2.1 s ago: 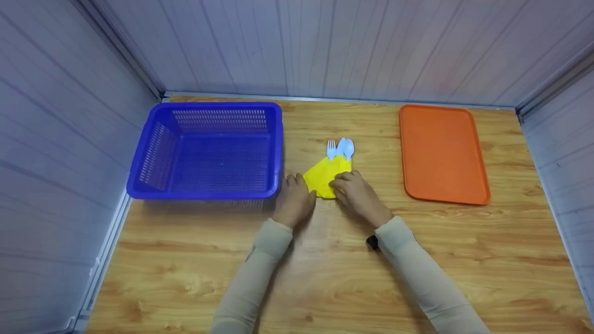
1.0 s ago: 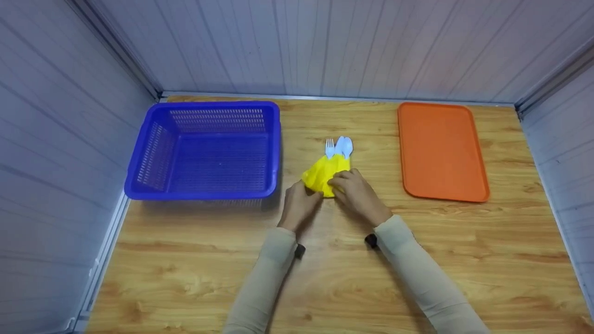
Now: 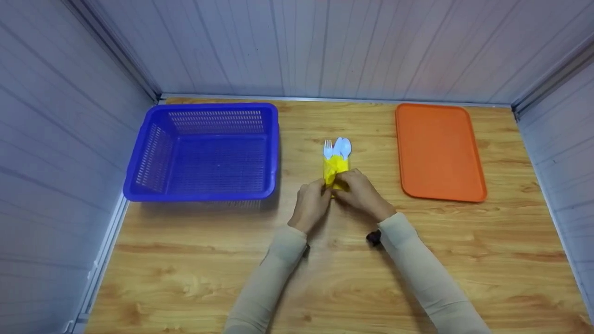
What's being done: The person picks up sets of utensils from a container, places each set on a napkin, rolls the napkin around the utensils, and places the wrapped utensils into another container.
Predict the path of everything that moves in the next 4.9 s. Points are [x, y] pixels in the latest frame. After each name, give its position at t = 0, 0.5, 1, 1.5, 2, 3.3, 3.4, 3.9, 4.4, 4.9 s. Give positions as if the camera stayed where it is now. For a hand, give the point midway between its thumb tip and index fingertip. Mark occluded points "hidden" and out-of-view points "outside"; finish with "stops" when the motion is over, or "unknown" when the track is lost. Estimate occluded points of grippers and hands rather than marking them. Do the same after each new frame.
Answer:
left hand: [328, 186] [329, 187] [331, 191] [332, 193] [339, 195] [327, 179] [329, 180] [329, 179] [336, 179] [336, 180]
right hand: [328, 184] [333, 186] [337, 180] [340, 177] [345, 182] stops

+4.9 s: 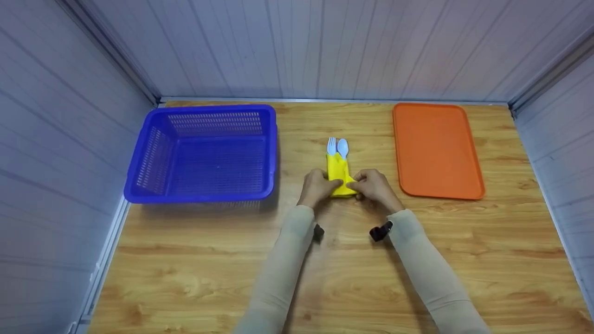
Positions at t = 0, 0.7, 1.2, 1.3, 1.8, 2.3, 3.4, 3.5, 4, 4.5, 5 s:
left hand: [334, 180] [336, 177] [338, 179] [338, 180] [336, 184] [336, 185] [341, 187] [341, 187] [343, 190] [340, 190] [330, 185]
right hand: [347, 183] [347, 183] [350, 187] [351, 190] [352, 190] [348, 185] [353, 193] [353, 194] [353, 195] [352, 196] [346, 194]

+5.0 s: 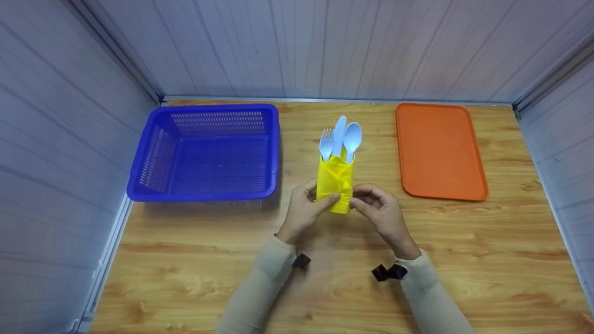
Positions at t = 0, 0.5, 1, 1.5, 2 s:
yellow napkin with plastic cutlery bundle: [336, 171] [263, 139] [248, 147] [254, 158] [257, 162]
left hand: [333, 184] [265, 158] [246, 163] [248, 171] [249, 173]

